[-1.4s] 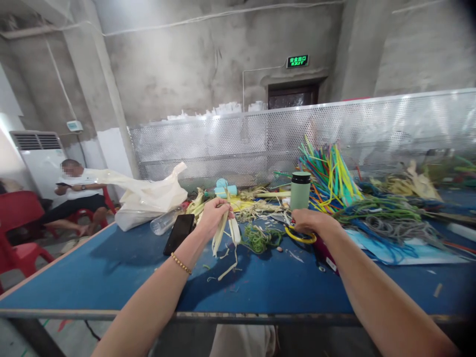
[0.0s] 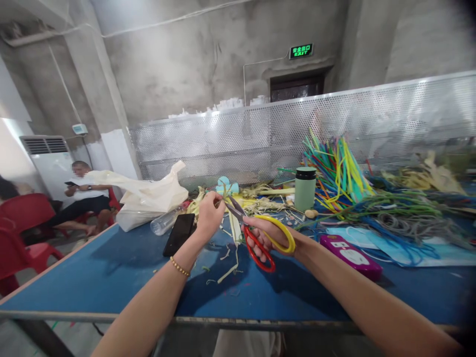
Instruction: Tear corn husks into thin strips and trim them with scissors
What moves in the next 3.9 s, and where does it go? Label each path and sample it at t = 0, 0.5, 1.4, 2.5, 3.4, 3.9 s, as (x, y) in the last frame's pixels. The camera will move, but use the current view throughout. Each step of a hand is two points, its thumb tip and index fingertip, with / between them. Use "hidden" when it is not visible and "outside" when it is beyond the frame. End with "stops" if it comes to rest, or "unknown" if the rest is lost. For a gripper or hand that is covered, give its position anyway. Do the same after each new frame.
scissors with red and yellow handles: (253, 227) (249, 223) (253, 216) (254, 219) (265, 208) (285, 220)
pale corn husk strips: (219, 205) (224, 207) (212, 211) (216, 208) (215, 214) (209, 232)
left hand: (221, 203)/(223, 202) (226, 207)/(228, 206) (221, 200)/(222, 200) (224, 209)/(219, 191) (225, 207)/(221, 194) (230, 208)/(232, 210)
right hand: (244, 217)/(252, 244) (242, 214)/(247, 232) (250, 218)/(253, 211) (255, 224)/(255, 214) (263, 209)/(265, 204) (283, 219)/(286, 215)

